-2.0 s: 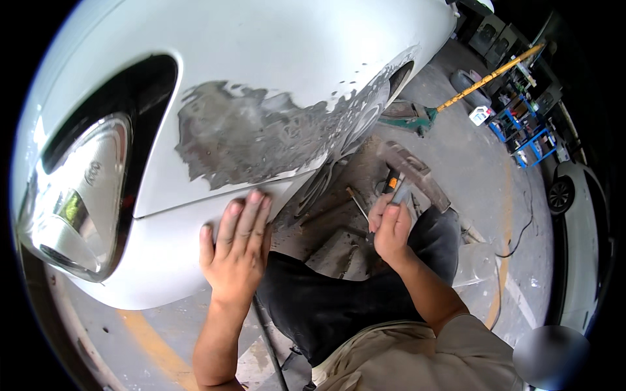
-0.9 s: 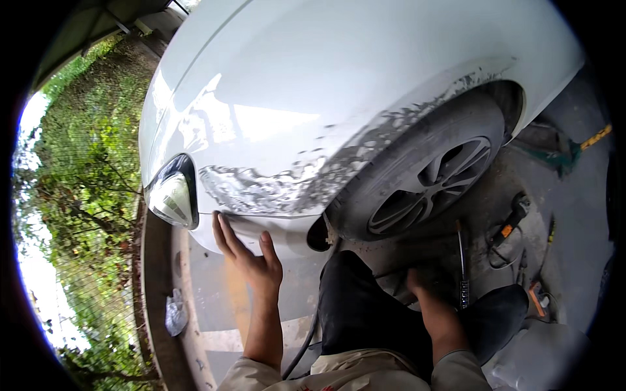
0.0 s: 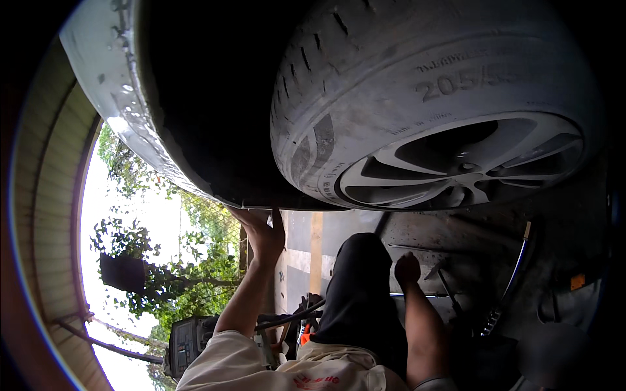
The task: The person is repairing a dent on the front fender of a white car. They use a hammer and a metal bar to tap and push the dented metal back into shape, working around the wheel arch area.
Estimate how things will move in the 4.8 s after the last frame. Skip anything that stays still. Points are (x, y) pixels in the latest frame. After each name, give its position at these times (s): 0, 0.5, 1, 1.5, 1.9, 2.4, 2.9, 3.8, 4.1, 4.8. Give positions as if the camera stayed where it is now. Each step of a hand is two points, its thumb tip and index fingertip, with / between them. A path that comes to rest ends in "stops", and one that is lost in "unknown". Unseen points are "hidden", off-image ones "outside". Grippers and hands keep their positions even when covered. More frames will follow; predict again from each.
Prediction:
left hand: (275, 208)/(230, 199) (299, 221)/(254, 205) (315, 208)/(289, 196) (332, 219)/(308, 197) (373, 220)/(356, 203) (362, 219)/(328, 205) (352, 217)/(319, 205) (314, 209)/(275, 200) (288, 201)/(244, 199) (289, 168)/(243, 174)
right hand: (402, 257)/(403, 259) (385, 243)/(387, 245) (286, 210)/(294, 207) (293, 191)/(311, 203) (422, 283)/(434, 271) (445, 319)/(462, 320) (479, 305)/(494, 303) (490, 246)/(501, 242) (473, 246)/(486, 242) (471, 260)/(489, 255)

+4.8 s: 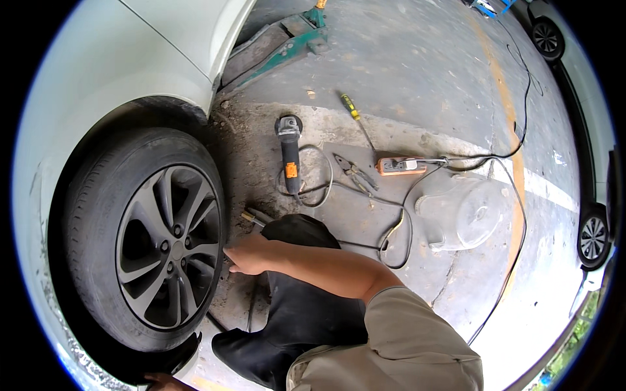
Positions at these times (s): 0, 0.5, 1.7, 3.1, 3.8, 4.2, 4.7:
ratchet wrench with black handle: hidden hidden hidden outside (202, 381) (206, 384) outside
left hand: (136, 364)/outside (145, 374)/outside outside outside (223, 381)/(225, 385) outside/(190, 390) outside
right hand: (233, 271)/(238, 256) (227, 265)/(232, 253) (245, 236)/(244, 232) outside (183, 380)/(168, 371) (193, 386)/(181, 382) outside

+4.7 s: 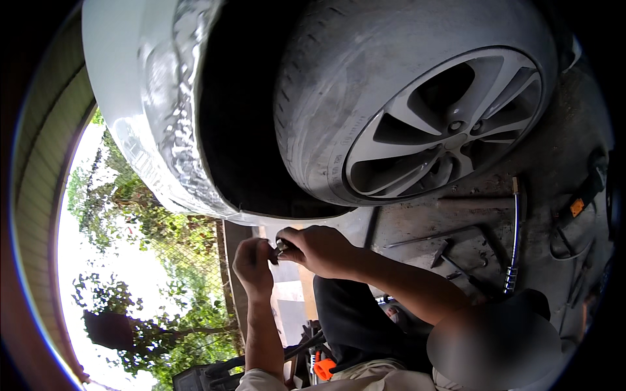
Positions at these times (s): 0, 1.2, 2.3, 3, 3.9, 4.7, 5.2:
ratchet wrench with black handle: (282, 247) hidden (280, 257) (319, 240) (307, 235) (316, 230) (318, 199)
left hand: (262, 241)/(265, 243) (245, 224)/(229, 220) (258, 223)/(236, 224) (286, 206)/(264, 215) (284, 206)/(263, 208) (285, 202)/(266, 202) (285, 204)/(267, 202)
right hand: (283, 256)/(283, 238) (258, 210)/(263, 203) (257, 217)/(273, 229) (295, 193)/(300, 194) (285, 210)/(291, 202) (295, 196)/(294, 197) (311, 195)/(305, 183)

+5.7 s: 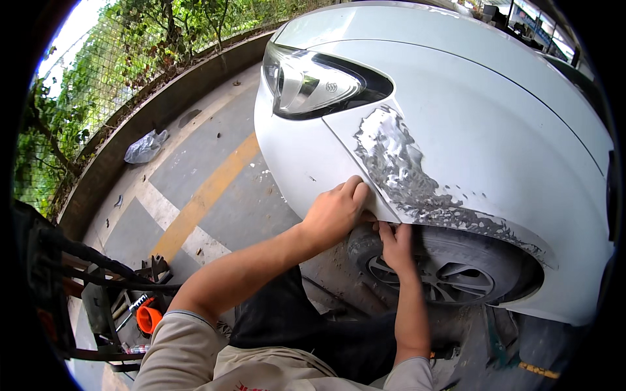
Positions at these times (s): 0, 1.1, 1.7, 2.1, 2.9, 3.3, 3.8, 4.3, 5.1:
ratchet wrench with black handle: hidden (357, 235) (344, 238) hidden hidden hidden hidden hidden hidden
left hand: (369, 217)/(359, 195) (357, 211)/(342, 198) (342, 202)/(333, 188) (327, 189)/(321, 169) (321, 186)/(318, 164) (318, 188)/(318, 163) (320, 188)/(323, 171) (325, 185)/(332, 161) (316, 183)/(325, 166)
right hand: (380, 220)/(382, 211) (366, 221)/(367, 217) (358, 211)/(360, 208) (359, 202)/(364, 194) (354, 201)/(358, 193) (360, 200)/(361, 197) (354, 202)/(365, 195) (437, 216)/(430, 186) (438, 213)/(429, 189)

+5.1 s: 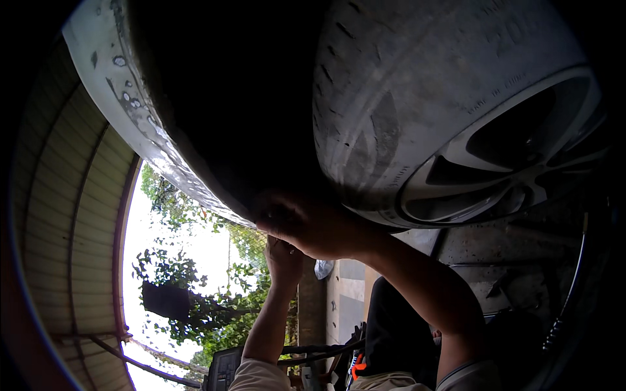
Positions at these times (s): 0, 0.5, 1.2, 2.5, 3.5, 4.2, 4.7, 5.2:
ratchet wrench with black handle: hidden hidden hidden (349, 248) (455, 321) (439, 331) (424, 339) hidden
locking pliers: hidden hidden hidden hidden hidden hidden (555, 371) (300, 283)
left hand: (301, 238)/(288, 229) (298, 241)/(291, 230) (294, 247)/(286, 234) (308, 236)/(294, 218) (320, 204)/(270, 210) (324, 215)/(273, 211) (323, 224)/(266, 227) (395, 298)/(385, 253)
right hand: (261, 225)/(258, 211) (261, 215)/(257, 219) (256, 226)/(248, 221) (251, 233)/(258, 211) (494, 303)/(499, 299) unknown

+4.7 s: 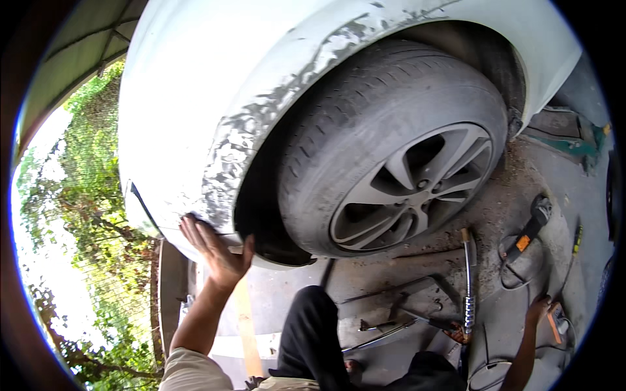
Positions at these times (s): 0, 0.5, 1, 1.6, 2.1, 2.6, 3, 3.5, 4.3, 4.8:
locking pliers: (496, 288) (294, 216) (297, 168) hidden hidden hidden hidden hidden hidden hidden
left hand: (250, 234)/(199, 220) (359, 273)/(338, 240) (277, 184)/(277, 177) (249, 135)/(267, 124) (239, 146)/(246, 136) (239, 148)/(252, 141) (255, 161)/(239, 146) (269, 146)/(248, 135) (277, 138)/(240, 130) (283, 132)/(248, 121)
right hand: (541, 295)/(550, 294) (406, 156)/(412, 147) (299, 138)/(288, 135) (357, 182)/(338, 175) (364, 179)/(344, 170) (361, 179)/(343, 167) (353, 183)/(335, 172) (346, 184)/(329, 172) (345, 167)/(332, 158) (348, 162)/(336, 151)

